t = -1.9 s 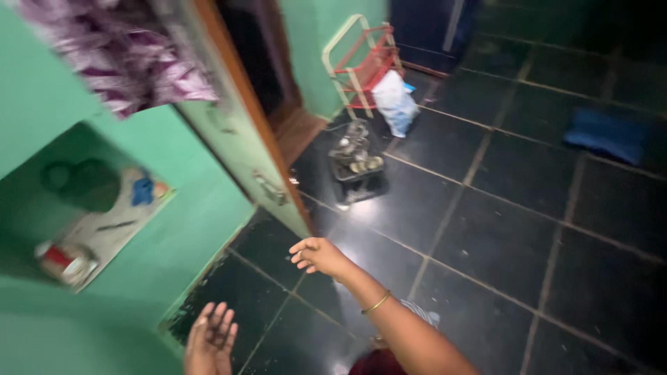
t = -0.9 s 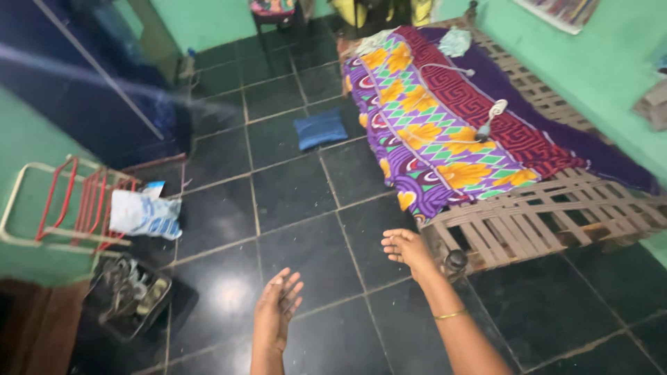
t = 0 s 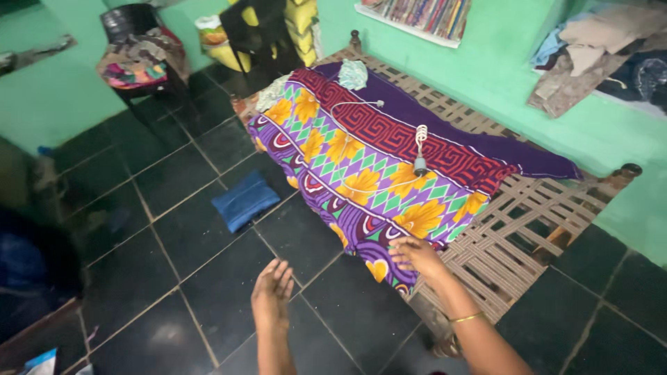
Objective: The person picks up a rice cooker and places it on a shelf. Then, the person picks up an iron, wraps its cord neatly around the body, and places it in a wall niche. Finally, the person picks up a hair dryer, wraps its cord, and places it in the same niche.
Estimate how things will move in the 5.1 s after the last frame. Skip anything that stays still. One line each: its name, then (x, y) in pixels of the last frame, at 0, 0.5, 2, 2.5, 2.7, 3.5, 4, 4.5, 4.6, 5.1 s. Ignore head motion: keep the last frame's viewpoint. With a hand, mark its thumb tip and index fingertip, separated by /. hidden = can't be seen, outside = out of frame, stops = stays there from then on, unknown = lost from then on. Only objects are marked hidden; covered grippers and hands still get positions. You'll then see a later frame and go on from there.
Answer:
immersion water heater with grey handle, white coil and cord: (420, 153) (420, 153) (382, 145) (259, 125) (197, 183) (169, 194) (205, 162) (203, 153) (198, 150) (130, 141)
left hand: (268, 271)/(275, 261) (347, 197)/(352, 199) (350, 189)/(349, 186) (294, 177)/(248, 153) (236, 206)/(191, 194) (170, 193)/(194, 203) (205, 153)/(233, 152) (191, 149)/(231, 137) (180, 146)/(224, 137) (122, 142)/(154, 136)
right hand: (398, 247)/(393, 246) (423, 205)/(420, 207) (389, 173)/(388, 179) (296, 140)/(294, 100) (232, 177)/(214, 134) (237, 165)/(224, 163) (254, 162)/(243, 161) (253, 176)/(240, 169) (251, 176)/(247, 184) (260, 201)/(248, 195)

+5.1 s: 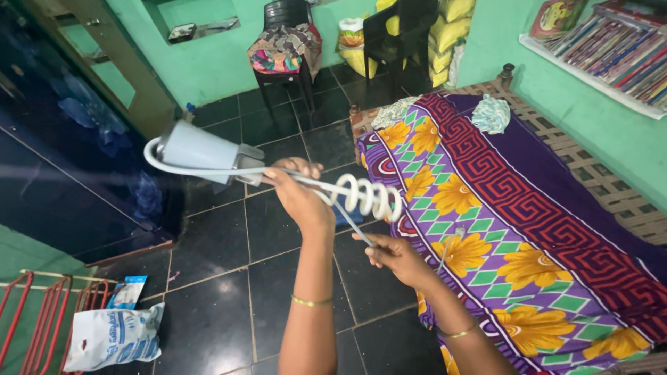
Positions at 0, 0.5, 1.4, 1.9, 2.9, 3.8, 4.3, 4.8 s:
immersion water heater with grey handle, white coil and cord: (273, 175) (238, 177) (316, 204) (250, 198) (327, 202) (363, 267) (338, 266) (289, 275)
left hand: (266, 171)/(293, 168) (237, 171)/(261, 175) (293, 187)/(325, 201) (203, 203)/(241, 194) (326, 188)/(344, 207) (379, 271)/(385, 288) (338, 274)/(328, 268) (303, 261)/(312, 268)
right hand: (366, 252)/(354, 239) (420, 237)/(414, 229) (386, 194)/(383, 196) (367, 238)/(360, 236) (370, 262)/(375, 250) (414, 217)/(411, 210) (375, 209)/(374, 205) (312, 223)/(310, 207)

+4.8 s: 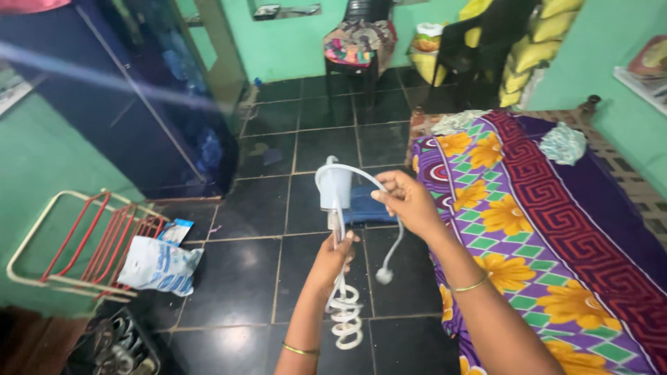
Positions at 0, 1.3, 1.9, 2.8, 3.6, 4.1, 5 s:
immersion water heater with grey handle, white coil and cord: (339, 240) (293, 241) (241, 303) hidden hidden hidden hidden
left hand: (353, 231)/(358, 240) (318, 270)/(286, 253) (267, 284)/(264, 294) unknown
right hand: (373, 195)/(374, 181) (277, 238)/(274, 225) (319, 307)/(296, 298) outside outside outside unknown

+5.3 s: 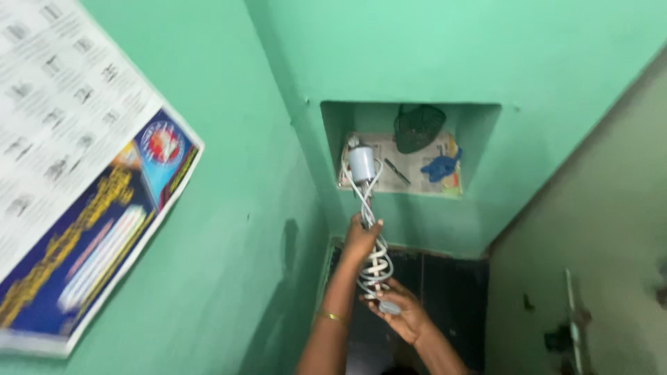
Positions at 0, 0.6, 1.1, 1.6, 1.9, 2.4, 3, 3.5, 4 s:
immersion water heater with grey handle, white coil and cord: (367, 214) (371, 199) (383, 238) (389, 240) (390, 245) (389, 232) (380, 210) (379, 215) (368, 191)
left hand: (380, 222)/(365, 214) (353, 236)/(342, 245) (417, 255)/(382, 240) (389, 247)/(382, 249) (392, 235)/(383, 243) (380, 199)/(380, 203) (374, 186)/(369, 186) (374, 187)/(370, 180) (369, 203)/(365, 197)
right hand: (380, 295)/(374, 280) (389, 206)/(388, 198) (406, 170)/(406, 167) (424, 174)/(420, 175) (447, 176)/(442, 172) (413, 238)/(401, 236) (400, 194)/(397, 189) (394, 212)/(394, 207) (407, 213)/(407, 204)

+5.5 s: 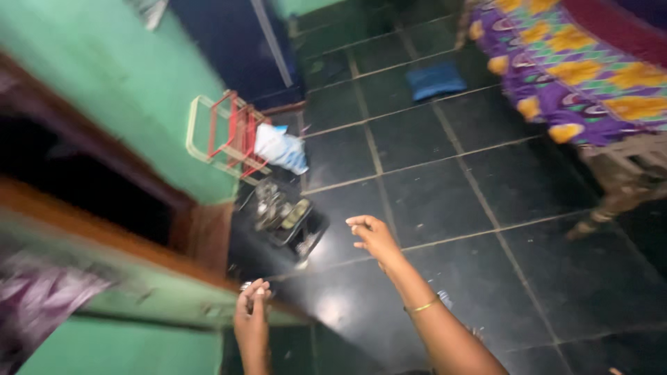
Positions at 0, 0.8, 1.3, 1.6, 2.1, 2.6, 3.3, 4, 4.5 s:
light blue and white plaid towel: hidden (613, 5) (613, 5) (613, 5) (613, 5) (613, 5) (613, 5) (614, 18) outside
left hand: (259, 292)/(260, 282) (496, 149)/(484, 131) (459, 78)/(446, 69) (471, 51)/(450, 43) (526, 12)/(512, 1) (514, 6)/outside (552, 18)/(542, 5) (548, 32)/(544, 14) (533, 42)/(525, 36)
right hand: (355, 228)/(349, 222) (618, 196)/(609, 190) (579, 90)/(572, 90) (566, 72)/(559, 73) (612, 39)/(607, 40) (625, 5)/(618, 9) (578, 22)/(573, 25) (608, 42)/(609, 43) outside

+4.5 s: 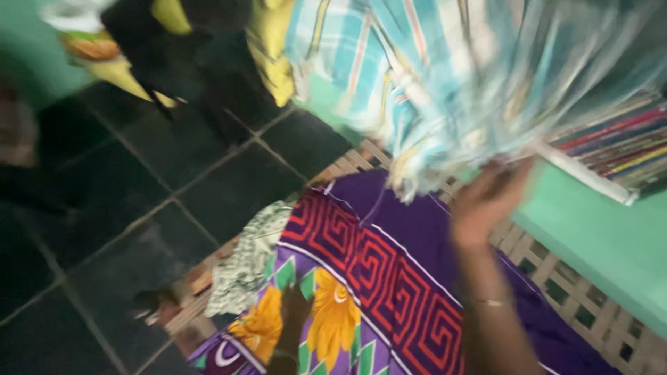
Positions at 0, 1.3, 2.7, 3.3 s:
light blue and white plaid towel: (448, 83) outside hidden outside

